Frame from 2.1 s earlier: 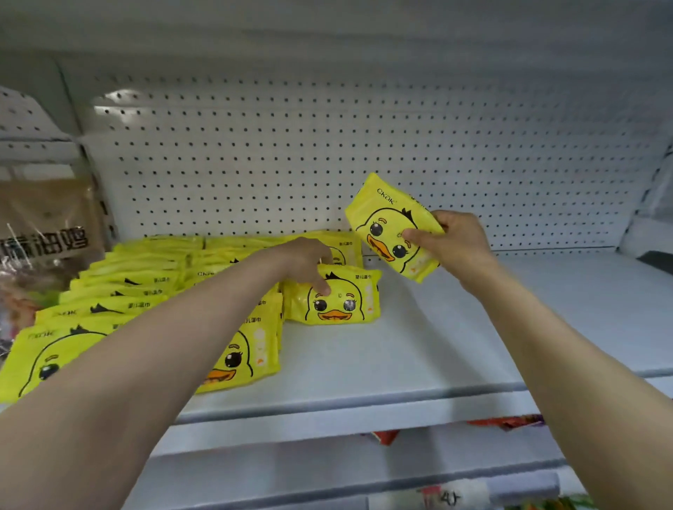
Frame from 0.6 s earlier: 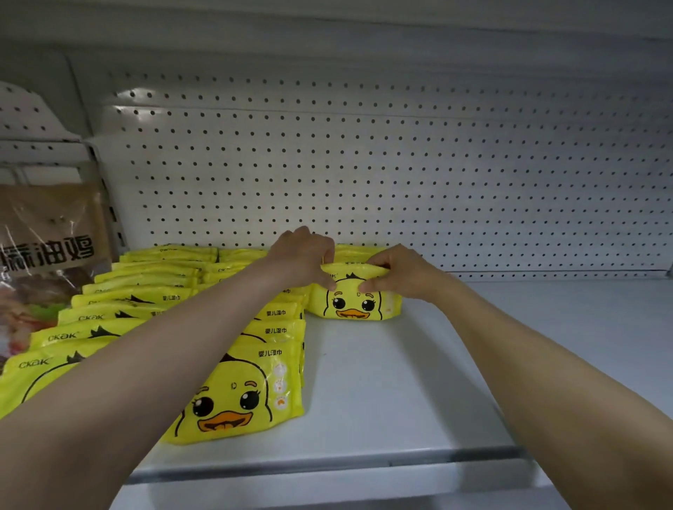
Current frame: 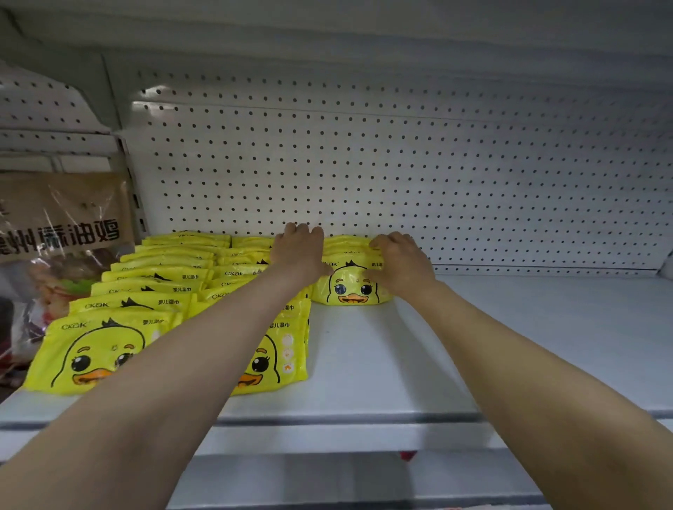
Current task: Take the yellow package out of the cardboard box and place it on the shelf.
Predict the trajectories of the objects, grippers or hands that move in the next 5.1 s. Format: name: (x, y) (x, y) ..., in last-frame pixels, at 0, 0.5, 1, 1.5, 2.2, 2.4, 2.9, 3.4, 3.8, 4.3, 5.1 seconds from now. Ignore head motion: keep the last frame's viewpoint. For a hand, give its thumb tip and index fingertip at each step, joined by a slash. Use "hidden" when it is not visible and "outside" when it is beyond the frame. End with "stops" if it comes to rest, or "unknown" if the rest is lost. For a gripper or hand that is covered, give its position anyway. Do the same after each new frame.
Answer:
yellow duck wipes pack: (352, 282) (366, 275) stops
yellow duck wipes pack: hidden hidden hidden outside outside outside outside outside outside outside (295, 391)
left hand: (334, 267)/(317, 238) (289, 341)/(260, 287) outside outside outside outside outside outside outside outside outside
right hand: (363, 274)/(373, 245) (343, 333)/(351, 287) outside outside outside outside outside outside outside outside (283, 453)/(304, 378)

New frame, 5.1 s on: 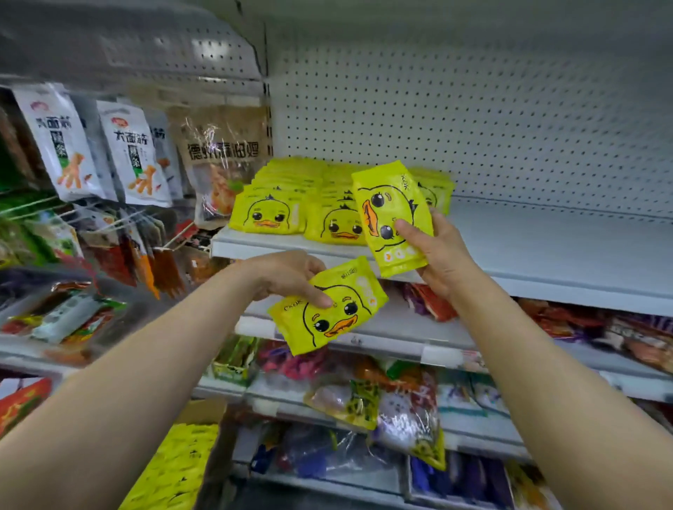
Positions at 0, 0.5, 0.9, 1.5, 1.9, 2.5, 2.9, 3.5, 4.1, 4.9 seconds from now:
yellow duck wipes pack: (329, 306) (409, 245) (426, 223) (419, 206) (420, 203) (401, 197) hidden hidden hidden hidden
yellow duck wipes pack: (392, 218) (501, 200) (514, 182) (503, 179) (492, 183) (443, 200) (426, 207) stops
left hand: (329, 309)/(330, 293) (418, 243)/(413, 234) (437, 218)/(433, 201) (424, 202)/(430, 185) (423, 201)/(428, 181) (436, 183)/(432, 171) (414, 204)/(410, 184) (416, 203)/(405, 164) (266, 252)/(243, 223) (22, 368)/(17, 347)
right hand: (393, 224)/(400, 207) (506, 205)/(510, 194) (516, 185)/(525, 174) (505, 181)/(513, 171) (497, 185)/(502, 175) (448, 201)/(447, 190) (428, 208)/(432, 189) (448, 190)/(455, 169) (304, 237)/(303, 210) (77, 361)/(90, 343)

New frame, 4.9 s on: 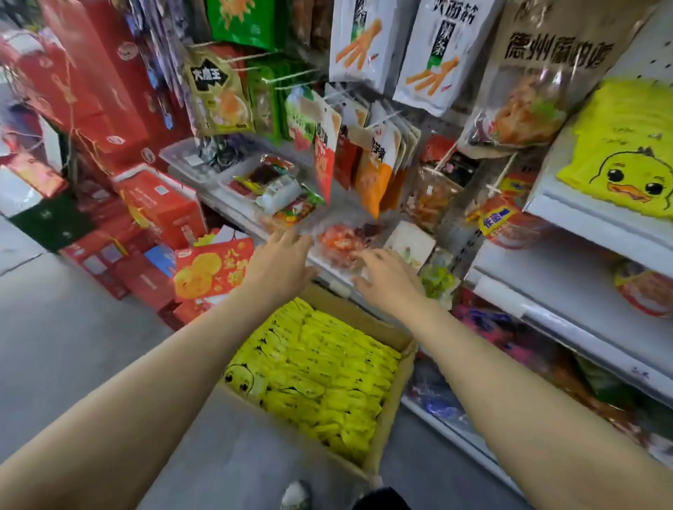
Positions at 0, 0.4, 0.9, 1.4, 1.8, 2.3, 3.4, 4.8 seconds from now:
yellow duck wipes pack: hidden hidden (291, 374) (261, 364) (266, 361) (284, 343) (586, 279) outside
yellow duck wipes pack: hidden hidden hidden (307, 373) (301, 376) (328, 360) (631, 337) outside
left hand: (317, 266)/(309, 242) (296, 354)/(287, 337) (290, 393)/(296, 373) (256, 356)/(254, 354) (267, 343)/(245, 350) (288, 338)/(270, 324) (570, 285)/(562, 269) outside
right hand: (352, 274)/(357, 257) (324, 356)/(330, 345) (311, 374)/(316, 372) (308, 368)/(310, 368) (303, 379)/(309, 375) (338, 351)/(343, 351) (639, 347)/(642, 337) outside

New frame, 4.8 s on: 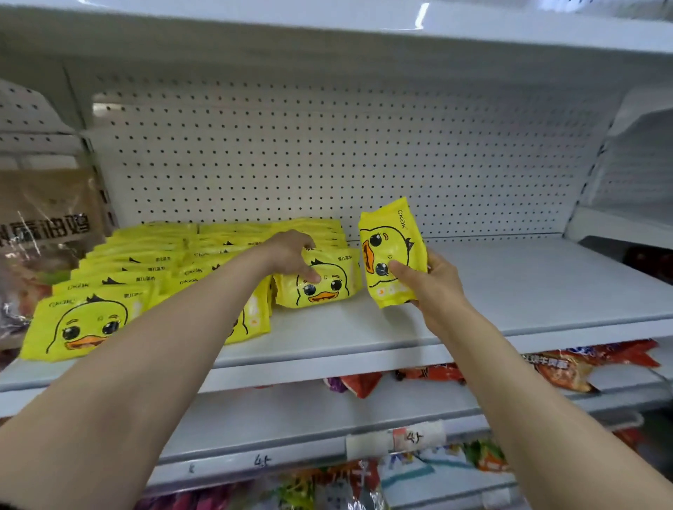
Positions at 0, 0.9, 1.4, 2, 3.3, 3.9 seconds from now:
yellow duck wipes pack: (392, 252) (351, 255) (316, 290) stops
left hand: (322, 279)/(313, 245) (293, 231)/(291, 224) (299, 296)/(292, 261) (293, 290)/(276, 248) outside outside
right hand: (389, 266)/(396, 252) (362, 266)/(365, 252) (326, 292)/(326, 270) (324, 288)/(331, 250) outside outside

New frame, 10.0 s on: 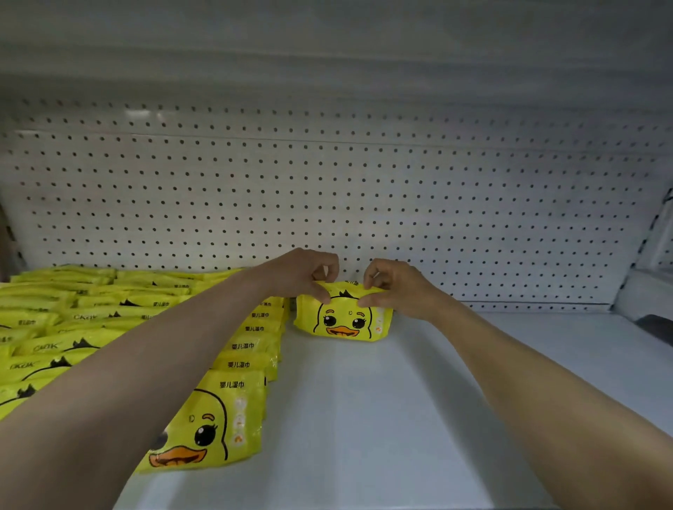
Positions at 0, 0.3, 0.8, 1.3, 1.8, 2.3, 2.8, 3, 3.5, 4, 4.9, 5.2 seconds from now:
yellow duck wipes pack: (344, 311) (339, 315) (333, 307) (329, 303) (327, 298) (322, 319) (322, 319) (322, 319) hidden hidden hidden hidden
left hand: (331, 304)/(329, 283) (325, 298)/(313, 290) (322, 309)/(313, 278) (319, 299)/(309, 270) (314, 295)/(305, 263) (264, 337)/(238, 291) outside unknown
right hand: (357, 306)/(368, 289) (358, 303)/(367, 295) (348, 294)/(357, 285) (343, 306)/(355, 279) (341, 298)/(353, 268) (322, 326)/(330, 289) outside outside unknown

